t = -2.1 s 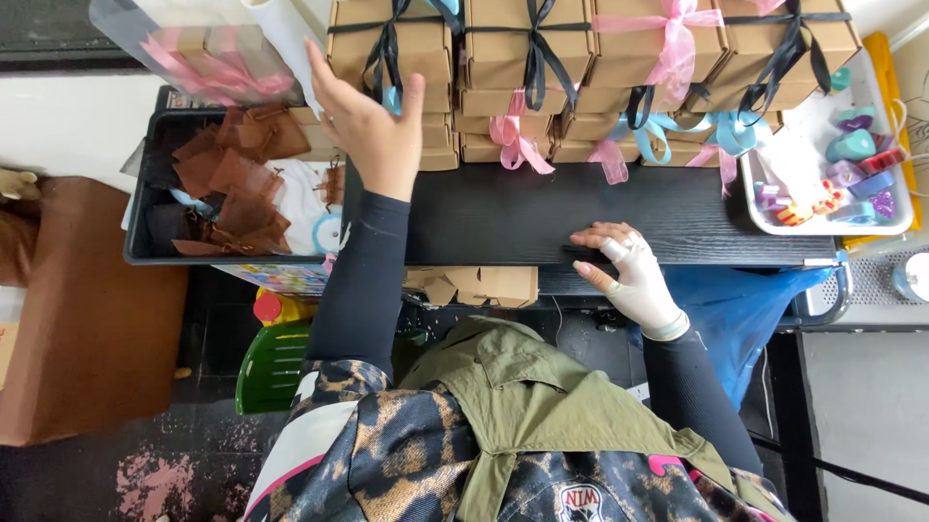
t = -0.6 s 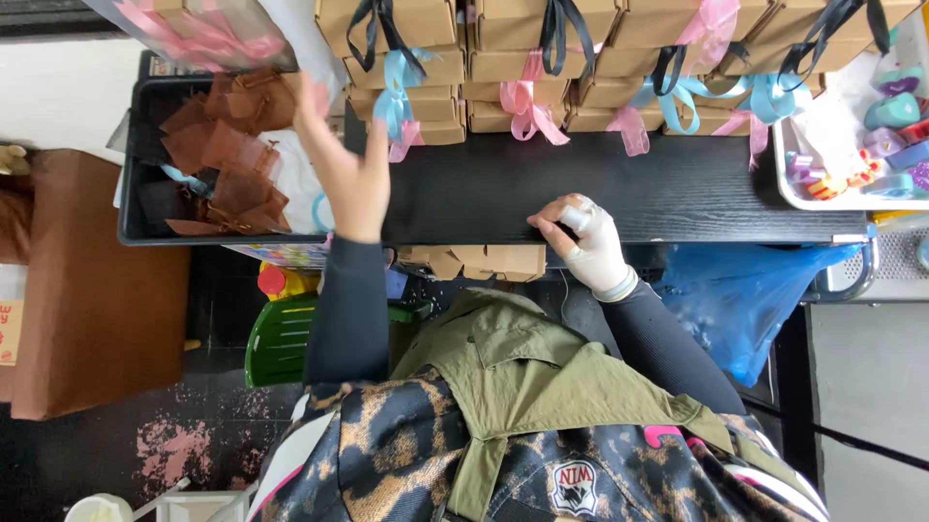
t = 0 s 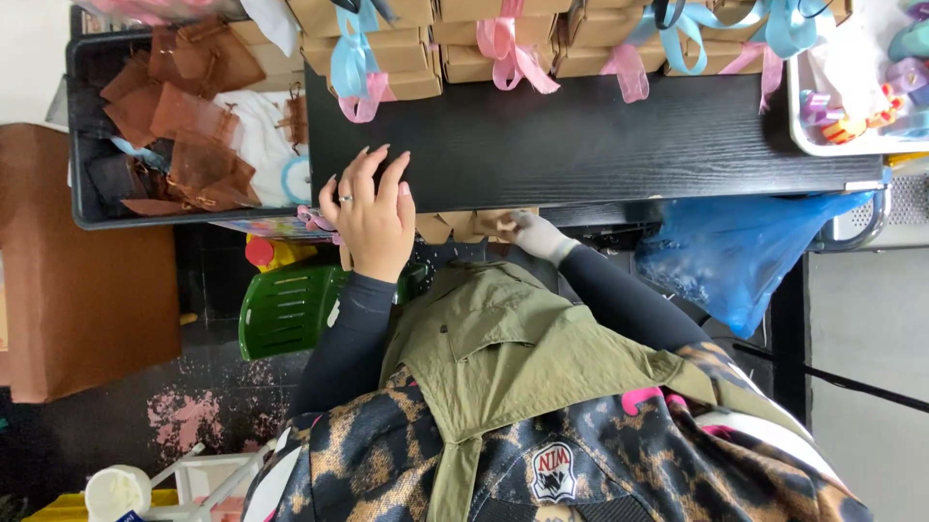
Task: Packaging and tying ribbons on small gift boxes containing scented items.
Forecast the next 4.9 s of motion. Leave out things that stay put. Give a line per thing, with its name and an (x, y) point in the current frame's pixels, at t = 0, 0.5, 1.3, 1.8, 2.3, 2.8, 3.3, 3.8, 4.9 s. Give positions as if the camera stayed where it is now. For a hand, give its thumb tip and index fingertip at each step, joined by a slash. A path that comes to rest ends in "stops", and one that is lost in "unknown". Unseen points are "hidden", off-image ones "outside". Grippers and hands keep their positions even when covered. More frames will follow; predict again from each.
open cardboard gift box: hidden hidden hidden hidden (462, 220) (489, 240) (526, 126) (531, 97) (531, 97)
blue plastic bag: (740, 254) (740, 254) (740, 254) (740, 254) (740, 254) (740, 254) (740, 254) (740, 254) (722, 217)
left hand: (403, 185)/(405, 157) (405, 186)/(403, 153) (402, 183)/(401, 150) (399, 181)/(398, 148) (426, 213)/(410, 196) (454, 249)/(465, 231) (492, 114)/(488, 95) (495, 129)/(454, 91) (643, 288)/(656, 274)
right hand: (499, 234)/(499, 223) (485, 195)/(485, 184) (470, 184)/(471, 176) (459, 184)/(452, 186) (486, 204)/(477, 205) (541, 235)/(519, 240) (642, 212)/(640, 211) (717, 235)/(780, 234) (713, 192)/(718, 175)

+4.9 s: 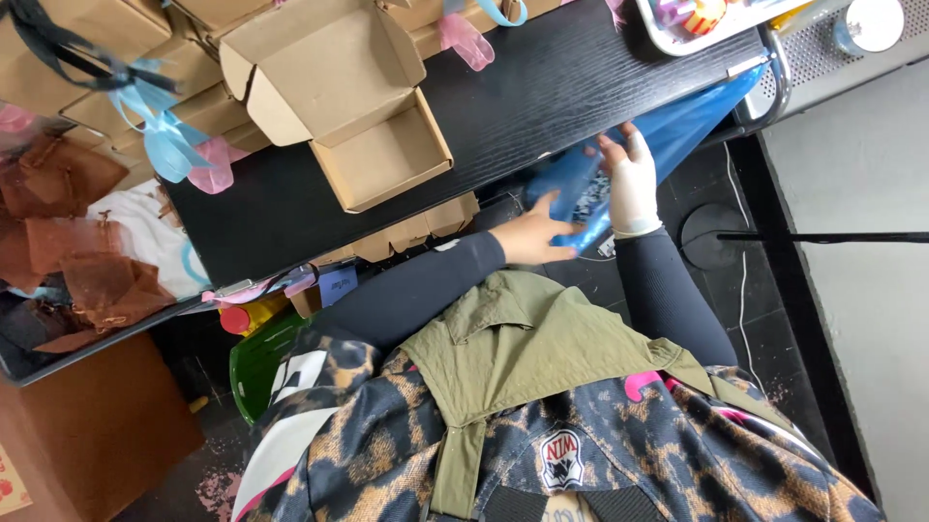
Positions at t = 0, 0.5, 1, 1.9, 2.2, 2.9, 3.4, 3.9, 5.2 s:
clump of dark shredded paper: hidden (564, 199) (552, 200) (608, 189) (651, 173) (698, 153) (628, 179) (713, 178) (565, 213)
blue plastic bag: (631, 157) (643, 160) (644, 162) (643, 154) (636, 153) (624, 157) (627, 147) (629, 156) (609, 179)
left hand: (573, 255)/(585, 235) (546, 211)/(542, 182) (541, 219)/(531, 175) (530, 216)/(536, 202) (526, 215)/(536, 191) (543, 208)/(536, 211) (539, 206)/(534, 197) (544, 201)/(532, 200) (537, 215)/(545, 194)
right hand: (604, 139)/(610, 117) (563, 191)/(570, 184) (563, 195)/(564, 180) (632, 164)/(619, 165) (726, 152)/(692, 149) (744, 134)/(723, 126) (598, 193)/(607, 190) (661, 184)/(685, 182) (552, 174)/(537, 179)

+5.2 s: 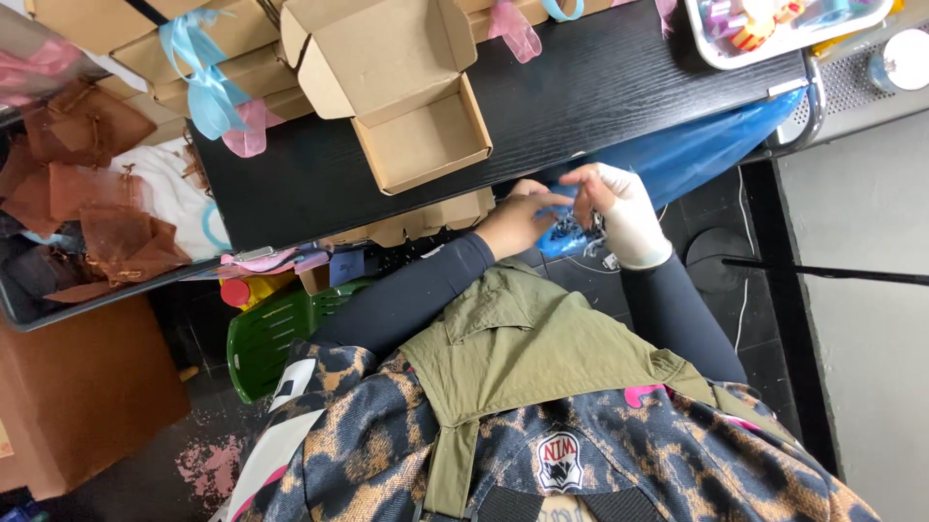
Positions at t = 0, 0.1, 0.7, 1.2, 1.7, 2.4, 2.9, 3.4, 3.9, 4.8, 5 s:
clump of dark shredded paper: (588, 220) (574, 233) (480, 203) (417, 217) (400, 151) (370, 165) (383, 178) (418, 171) (452, 160) (473, 159) (469, 140)
left hand: (554, 220)/(565, 200) (559, 210)/(564, 205) (470, 152)/(528, 141) (390, 165)/(428, 100) (434, 155)/(417, 91) (408, 201)/(395, 190) (402, 208)/(386, 202) (444, 234)/(418, 195) (477, 226)/(460, 183) (468, 212)/(439, 192) (464, 214)/(443, 198)
right hand: (579, 180)/(562, 184) (579, 187)/(558, 187) (464, 293)/(448, 239) (441, 285)/(430, 210) (467, 188)/(472, 128) (428, 167)/(402, 144) (454, 207)/(443, 176) (468, 253)/(462, 186) (488, 226)/(490, 183) (509, 200)/(528, 168) (630, 105)/(634, 121)

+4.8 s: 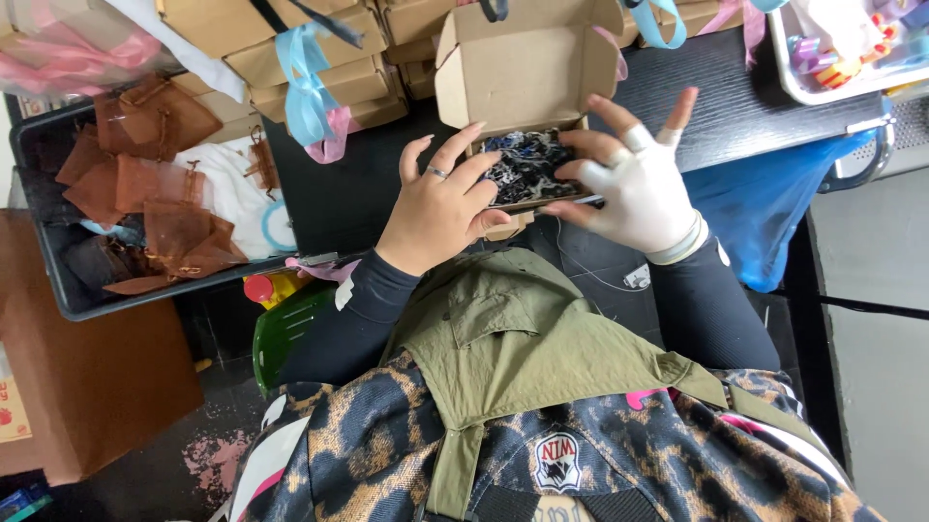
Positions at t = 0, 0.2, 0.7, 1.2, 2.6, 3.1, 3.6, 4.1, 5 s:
clump of dark shredded paper: (528, 167) (522, 148) stops
white wiping tissue: (836, 22) (836, 22) (779, 2) (921, 7) (586, 233) (913, 89) (889, 37) (729, 153) (581, 195)
red and yellow flower-shaped soap: (875, 41) (875, 41) (875, 41) (875, 41) (875, 41) (875, 41) (839, 35) (674, 161) (543, 207)
left hand: (514, 218)/(485, 197) (507, 221)/(487, 203) (518, 207)/(495, 148) (453, 174)/(413, 134) (530, 230)/(549, 237) (517, 220)/(517, 219) (516, 238)/(518, 238) (570, 224)/(581, 155) (511, 216)/(523, 155)
right hand: (551, 210)/(572, 180) (682, 126)/(683, 141) (769, 16)/outside outside (627, 237)/(578, 174) (861, 102)/(859, 81) (866, 66)/(871, 45) (663, 184)/(674, 121) (570, 221)/(550, 169)

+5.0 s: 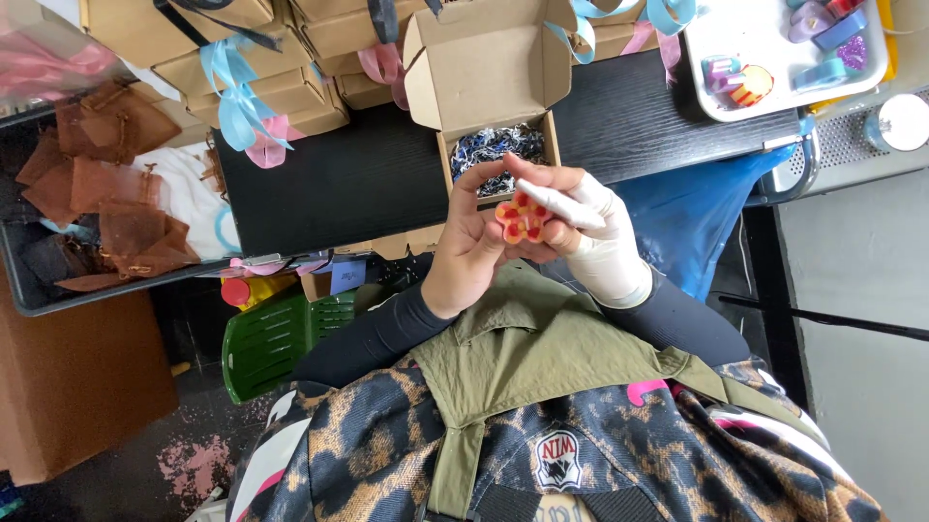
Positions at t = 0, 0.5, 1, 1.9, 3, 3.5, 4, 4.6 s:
white wiping tissue: (560, 204) (576, 226) (603, 207) (608, 229) (620, 246) (566, 289) (563, 272) (581, 262)
red and yellow flower-shaped soap: (523, 218) (531, 249) (549, 248) (524, 242) (518, 221) (517, 226) (524, 223) (521, 236)
left hand: (493, 225)/(504, 164) (529, 270)/(534, 207) (539, 279)/(532, 231) (543, 274)/(531, 208) (480, 222)/(551, 206) (482, 230)/(556, 211) (506, 250)/(540, 207) (539, 276)/(525, 214)
right hand: (550, 230)/(530, 178) (540, 242)/(546, 225) (628, 233)/(591, 184) (574, 250)/(584, 221) (577, 235)/(593, 208) (538, 315)/(535, 279) (533, 253)/(536, 248) (538, 245)/(550, 232)

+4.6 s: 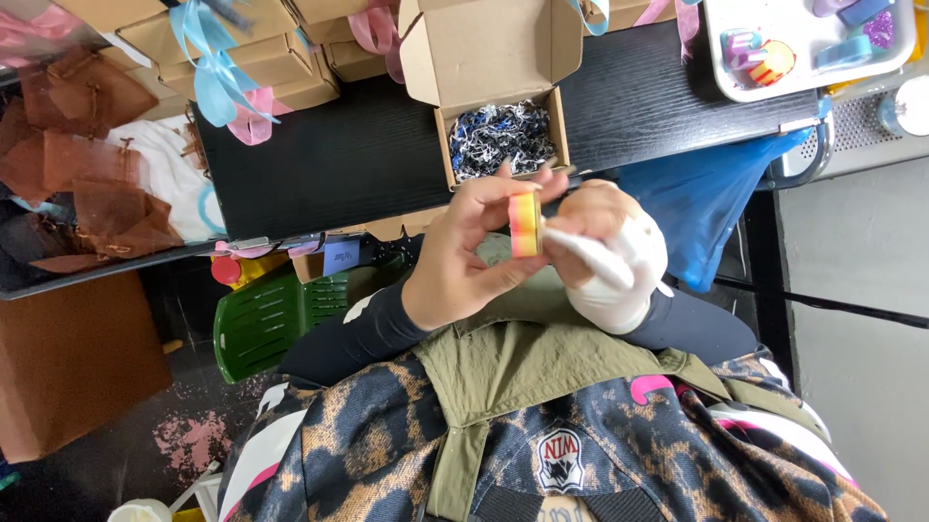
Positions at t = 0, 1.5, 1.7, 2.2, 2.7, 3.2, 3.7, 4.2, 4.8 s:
white wiping tissue: (588, 254) (592, 256) (600, 247) (576, 276) (643, 262) (539, 269) (763, 119) (818, 36) (788, 49)
red and yellow flower-shaped soap: (525, 225) (523, 239) (524, 240) (525, 240) (502, 241) (492, 220) (383, 172) (390, 174) (393, 165)
small purple soap: (746, 55) (746, 55) (746, 55) (746, 55) (746, 55) (746, 55) (746, 55) (781, 17) hidden
left hand: (543, 267)/(530, 202) (542, 278)/(521, 210) (540, 275)/(522, 213) (536, 286)/(524, 205) (485, 277)/(527, 210) (496, 266)/(514, 193) (411, 194)/(368, 148) (410, 189)/(369, 153) (417, 183)/(369, 141)
right hand: (542, 235)/(557, 222) (554, 246)/(557, 234) (567, 248)/(559, 235) (548, 265)/(554, 253) (585, 246)/(614, 236) (515, 264)/(517, 254) (738, 117)/(744, 90) (783, 58)/(791, 38) (747, 72)/(784, 28)

